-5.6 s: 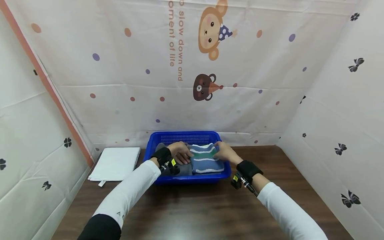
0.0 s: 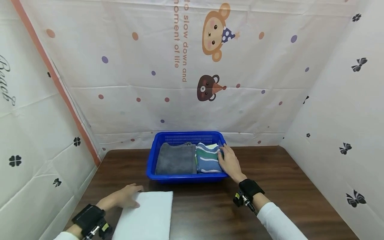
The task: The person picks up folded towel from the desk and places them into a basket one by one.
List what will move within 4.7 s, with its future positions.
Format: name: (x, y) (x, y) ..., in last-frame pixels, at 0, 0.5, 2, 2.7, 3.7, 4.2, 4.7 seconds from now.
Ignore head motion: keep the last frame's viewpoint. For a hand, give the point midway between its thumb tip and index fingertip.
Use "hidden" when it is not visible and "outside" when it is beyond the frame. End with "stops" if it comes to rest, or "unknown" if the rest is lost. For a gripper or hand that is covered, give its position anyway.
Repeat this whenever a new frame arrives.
white folded towel: hidden (171, 216) (183, 210) (185, 210) (183, 186) (177, 145) (174, 156)
right hand: (221, 150) (213, 191) (204, 209) (202, 206) (205, 181) (194, 145) (192, 154)

